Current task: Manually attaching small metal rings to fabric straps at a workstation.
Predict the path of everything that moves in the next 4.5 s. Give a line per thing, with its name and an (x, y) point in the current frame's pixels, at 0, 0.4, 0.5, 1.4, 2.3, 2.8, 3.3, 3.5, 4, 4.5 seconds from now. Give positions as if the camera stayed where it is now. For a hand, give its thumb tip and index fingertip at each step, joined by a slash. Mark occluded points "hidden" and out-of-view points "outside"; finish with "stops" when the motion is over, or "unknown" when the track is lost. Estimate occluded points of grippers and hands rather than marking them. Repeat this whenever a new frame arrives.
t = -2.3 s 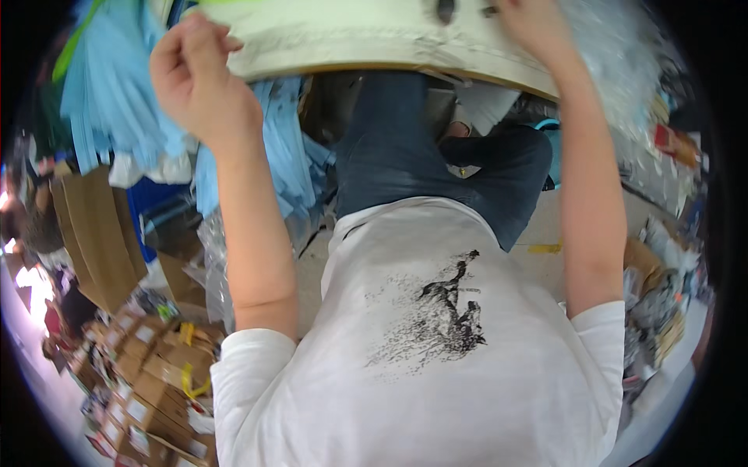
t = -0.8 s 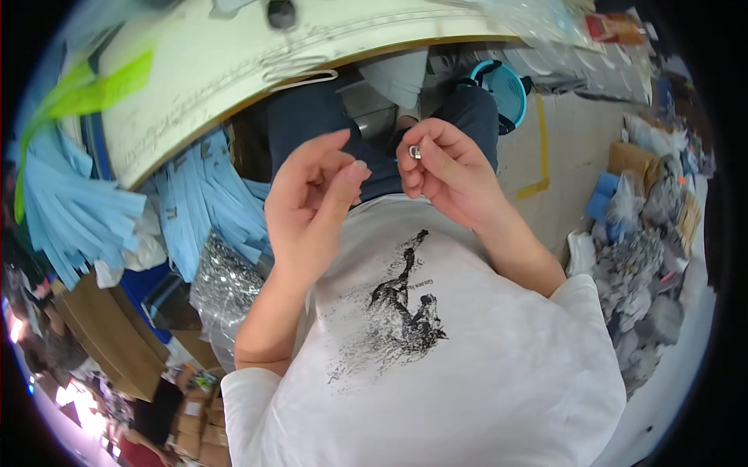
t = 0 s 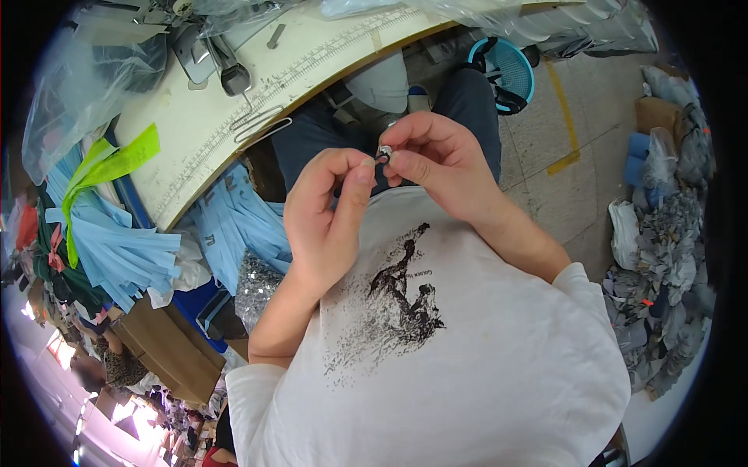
small metal zipper slider: (385, 152) (384, 151) (384, 153) (383, 144) (384, 142) (385, 144) (389, 151) (382, 152) (368, 160) hidden
navy zipper pull strap: (376, 161) (378, 160) (378, 160) (380, 151) (380, 148) (374, 143) (388, 144) (386, 153) (373, 159) (389, 139)
left hand: (364, 170)/(366, 164) (368, 172)/(364, 164) (369, 173)/(365, 165) (365, 162)/(365, 153) (369, 160)/(366, 148) (367, 157)/(360, 143) (378, 159)/(377, 149) (377, 163)/(371, 151) (371, 170)/(367, 145) (378, 160)/(378, 144)
right hand: (400, 155)/(385, 140) (400, 162)/(389, 145) (398, 163)/(388, 145) (398, 156)/(390, 138) (398, 153)/(392, 135) (398, 152)/(389, 134) (411, 132)/(401, 126) (416, 130)/(410, 115) (398, 172)/(393, 166) (405, 140)/(408, 130)

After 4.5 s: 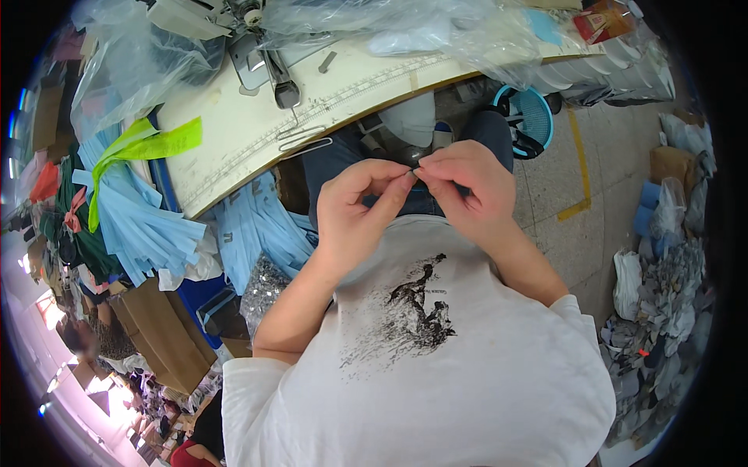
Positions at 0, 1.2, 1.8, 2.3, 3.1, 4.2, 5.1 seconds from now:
navy zipper pull strap: (414, 169) (396, 162) (395, 166) hidden hidden hidden hidden
clear plastic bag with assembled zipper pulls: (380, 21) (380, 21) (380, 21) (380, 21) (364, 9) (380, 3) (380, 3)
clear plastic bag of navy straps: (140, 64) (140, 64) (140, 64) (140, 64) (140, 64) (140, 64) (210, 11)
clear bag of metal sliders: (261, 292) (261, 292) (261, 292) (261, 292) (261, 292) (261, 292) (241, 331)
left hand: (402, 186)/(404, 173) (363, 182)/(373, 161) (380, 183)/(375, 162) (323, 146)/(327, 131) (270, 54)/(295, 34) (245, 381)/(236, 382) (244, 345)/(230, 335)
right hand: (427, 172)/(431, 163) (427, 148)/(418, 150) (421, 152)/(420, 152) (351, 1)/outside (411, 55)/(376, 32) (126, 221)/(124, 219) (196, 35)/(199, 30)

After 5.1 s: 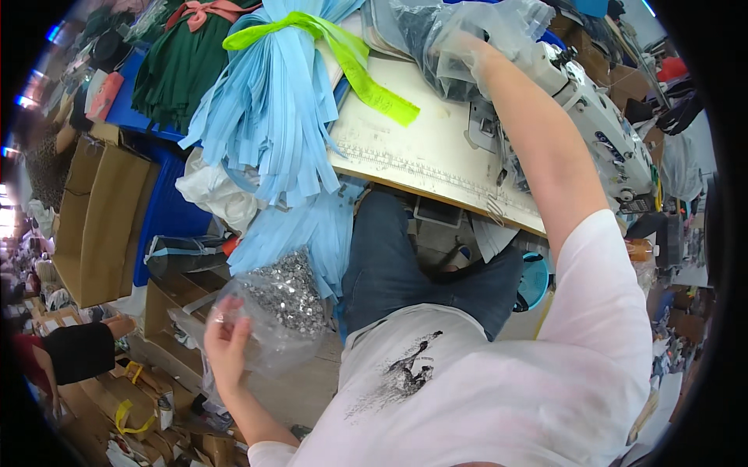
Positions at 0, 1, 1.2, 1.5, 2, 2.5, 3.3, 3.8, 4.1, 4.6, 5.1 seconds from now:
clear plastic bag of navy straps: (462, 44) (462, 57) (478, 51) (479, 38) (449, 9) (433, 51) hidden hidden hidden hidden (460, 49)
bunch of navy pull straps: hidden (457, 44) (481, 46) (484, 46) (483, 47) (424, 105) (464, 131) stops
clear bag of metal sliders: (275, 306) (311, 307) (311, 307) (311, 307) (311, 307) (311, 307) (271, 323) (273, 314) (273, 290) (279, 294) (297, 330)
left hand: (243, 319)/(222, 294) (409, 126)/(413, 47) (446, 97)/(433, 30) (436, 37)/(434, 8) outside (428, 16)/outside (220, 373)/(215, 366) (265, 333)/(270, 317) (284, 316)/(283, 294) (292, 291)/(284, 272) (283, 298)/(286, 281)
right hand: (442, 46)/(440, 43) (448, 14)/(448, 14) (466, 14)/(468, 14) (478, 12)/(482, 9) (488, 45)/(491, 34) (435, 111)/(429, 89) (368, 217)/(364, 205) (286, 333)/(288, 323) (291, 331)/(291, 322) (294, 330)/(296, 323) (303, 297)/(299, 294)

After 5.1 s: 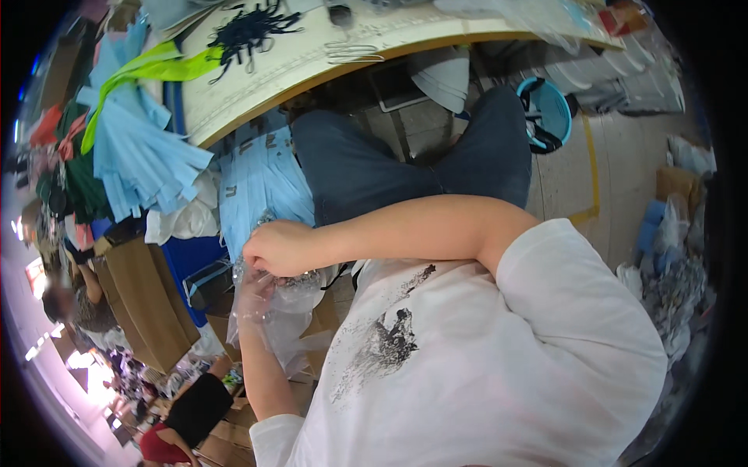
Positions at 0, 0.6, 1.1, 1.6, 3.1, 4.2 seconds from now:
clear bag of metal sliders: (283, 298) (279, 289) (276, 285) (275, 281) (261, 295) (261, 295)
handful of metal sliders: hidden hidden (250, 304) hidden (294, 211) hidden
left hand: (273, 273)/(270, 257) (263, 282)/(263, 287) (245, 281)/(251, 289) (238, 288)/(243, 303) (304, 188)/(309, 193) (322, 172)/(306, 163)
right hand: (262, 268)/(260, 267) (287, 255)/(286, 253) (300, 242)/(301, 238) (310, 241)/(312, 237) (321, 153)/(295, 197) (316, 117)/(300, 147)

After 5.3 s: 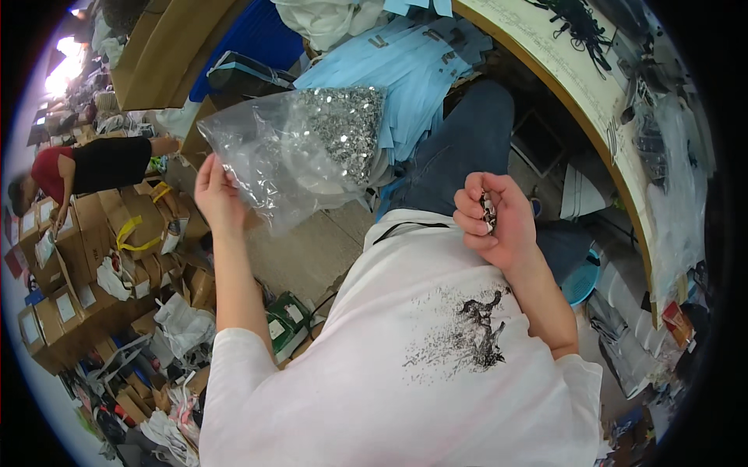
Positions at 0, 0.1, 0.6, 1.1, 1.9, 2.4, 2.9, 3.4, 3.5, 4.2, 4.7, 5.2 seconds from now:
clear bag of metal sliders: (306, 146) (307, 146) (463, 148) stops
handful of metal sliders: (487, 211) (490, 212) (498, 222) (520, 257) (590, 276) (609, 271) (611, 266) (610, 265) (611, 267) (615, 262) stops
navy zipper pull strap: hidden hidden hidden hidden (603, 188) (619, 219) (604, 222) (607, 225) (608, 232) stops
small metal zipper slider: hidden hidden hidden hidden (593, 250) (613, 246) (613, 239) stops
left hand: (220, 161)/(221, 155) (209, 152)/(206, 146) (195, 123)/(186, 112) (527, 8)/outside (601, 182)/(612, 163) (617, 228)/(630, 199) (606, 213)/(607, 206) (603, 228)/(610, 220) (602, 229)/(607, 224) (601, 227)/(610, 228) (600, 225)/(609, 226) (597, 224)/(608, 221)
right hand: (487, 172)/(484, 195) (490, 177)/(484, 194) (497, 183)/(493, 211) (520, 232)/(505, 222) (595, 256)/(593, 238) (615, 257)/(613, 239) (619, 250)/(614, 231) stops

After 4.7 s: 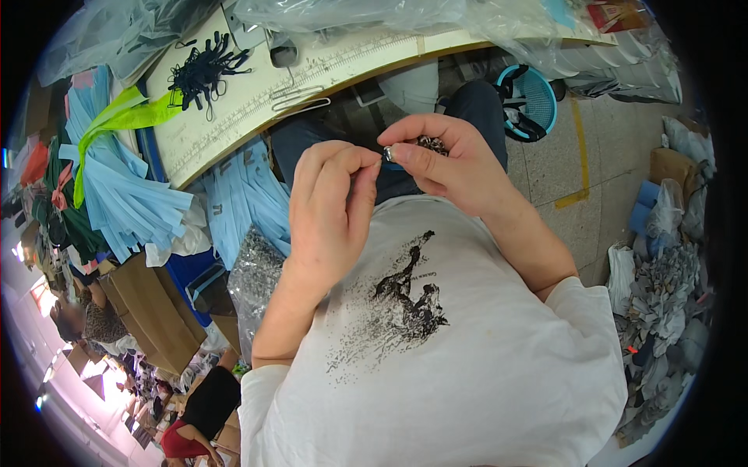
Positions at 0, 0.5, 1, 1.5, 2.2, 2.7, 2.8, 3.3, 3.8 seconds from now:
navy zipper pull strap: (382, 158) (380, 154) (381, 160) (381, 157) (380, 154) (373, 174) (386, 166) (382, 153) (379, 151)
small metal zipper slider: (388, 153) (391, 153) (387, 155) (384, 158) (385, 161) (375, 172) (373, 169) (365, 158) hidden
left hand: (366, 169)/(367, 160) (364, 170)/(362, 158) (373, 176)/(367, 163) (371, 174)/(367, 161) (379, 172)/(374, 146) (379, 182)/(370, 162) (382, 188)/(376, 159) (373, 168)/(371, 151) (371, 168)/(371, 151)

